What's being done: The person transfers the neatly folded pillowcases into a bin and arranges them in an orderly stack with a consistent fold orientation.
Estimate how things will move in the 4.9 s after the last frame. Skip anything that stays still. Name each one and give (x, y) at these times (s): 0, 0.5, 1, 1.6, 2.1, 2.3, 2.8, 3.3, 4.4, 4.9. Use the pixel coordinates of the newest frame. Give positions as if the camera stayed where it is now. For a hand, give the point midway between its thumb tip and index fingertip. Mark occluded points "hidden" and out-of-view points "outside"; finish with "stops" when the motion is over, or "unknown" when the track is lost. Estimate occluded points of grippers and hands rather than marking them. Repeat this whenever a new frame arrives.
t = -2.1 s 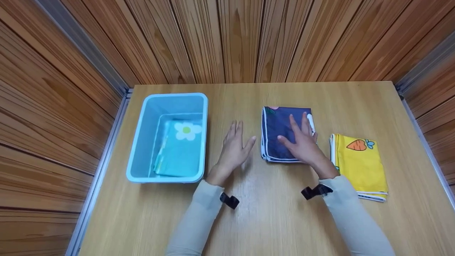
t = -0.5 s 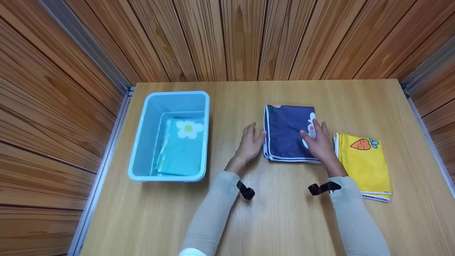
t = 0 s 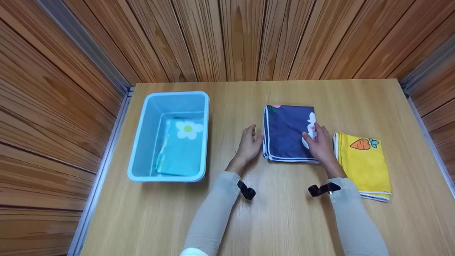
left hand: (261, 129) (262, 129) (267, 129) (267, 128) (269, 126) (269, 126) (271, 127) (278, 128) (277, 134) (274, 133)

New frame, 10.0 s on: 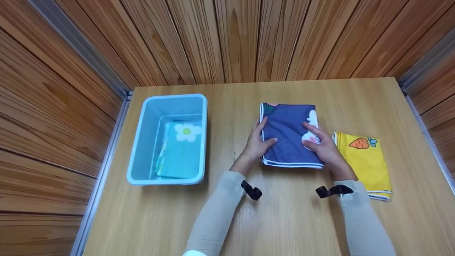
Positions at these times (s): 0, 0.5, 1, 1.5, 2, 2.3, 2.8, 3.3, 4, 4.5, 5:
navy folded pillowcase with rabbit print: (290, 135) (291, 133) (292, 132) (291, 130) (292, 129) (293, 128) (293, 126) (294, 125) (293, 125) (289, 125) (284, 125)
left hand: (274, 126) (274, 125) (274, 122) (274, 121) (274, 119) (274, 118) (274, 116) (274, 116) (273, 116) (269, 115) (264, 115)
right hand: (307, 131) (308, 130) (309, 128) (310, 127) (311, 124) (312, 122) (312, 121) (314, 120) (313, 119) (308, 119) (305, 118)

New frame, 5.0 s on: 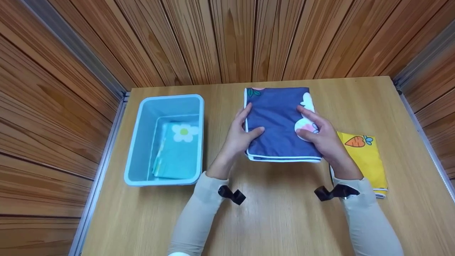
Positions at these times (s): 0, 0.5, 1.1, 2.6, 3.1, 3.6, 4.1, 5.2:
navy folded pillowcase with rabbit print: (281, 124) (275, 125) (269, 124) (252, 126) (246, 126) (239, 128) (232, 130) (217, 131)
left hand: (260, 114) (255, 116) (248, 116) (231, 117) (226, 118) (218, 120) (212, 121) (197, 122)
right hand: (301, 117) (296, 118) (289, 117) (272, 120) (266, 120) (259, 122) (252, 123) (236, 124)

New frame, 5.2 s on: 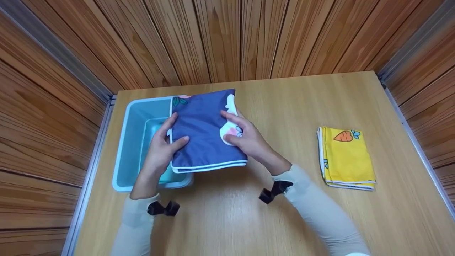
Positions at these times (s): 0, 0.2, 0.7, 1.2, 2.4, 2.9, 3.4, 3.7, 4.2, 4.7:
navy folded pillowcase with rabbit print: (206, 132) (203, 132) (196, 133) (189, 134) (167, 139) (161, 141) (157, 140) (155, 141) (154, 142) (165, 150)
left hand: (185, 124) (183, 124) (175, 126) (168, 127) (148, 133) (141, 133) (136, 134) (132, 134) (131, 135) (126, 134)
right hand: (225, 124) (223, 124) (215, 125) (209, 126) (188, 133) (180, 136) (175, 139) (173, 140) (171, 140) (169, 142)

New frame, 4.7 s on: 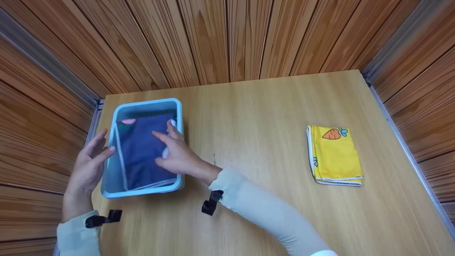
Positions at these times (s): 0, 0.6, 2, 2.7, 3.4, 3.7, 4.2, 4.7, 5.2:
left hand: (113, 139) (119, 138) (151, 143) (166, 141) (193, 137) (204, 138) (220, 138) (232, 140) (243, 139)
right hand: (158, 146) (160, 145) (183, 143) (202, 142) (222, 143) unknown

